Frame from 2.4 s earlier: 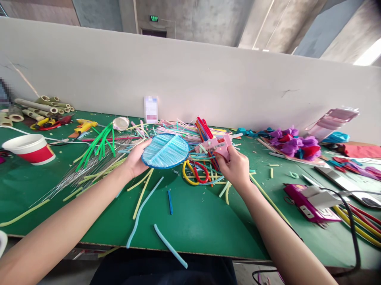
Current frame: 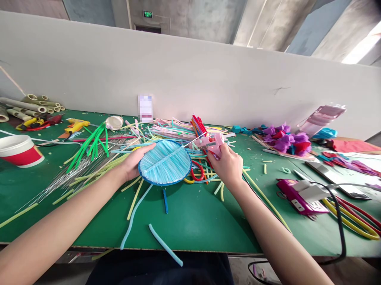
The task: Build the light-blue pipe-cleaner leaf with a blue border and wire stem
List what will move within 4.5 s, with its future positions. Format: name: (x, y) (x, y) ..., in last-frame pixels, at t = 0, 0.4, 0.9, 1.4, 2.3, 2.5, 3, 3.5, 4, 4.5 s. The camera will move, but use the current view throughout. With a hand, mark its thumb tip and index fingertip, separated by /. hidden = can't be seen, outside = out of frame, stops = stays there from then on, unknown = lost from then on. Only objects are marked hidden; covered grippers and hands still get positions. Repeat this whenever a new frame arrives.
light-blue pipe-cleaner leaf with blue border: (165, 162) (165, 162) (164, 161) (163, 160) (163, 157) (162, 157) (161, 155) stops
left hand: (156, 146)/(165, 148) (156, 145)/(165, 147) (155, 144)/(164, 147) (154, 143)/(163, 147) (153, 142)/(161, 144) (152, 142)/(161, 144) (150, 140)/(160, 142) stops

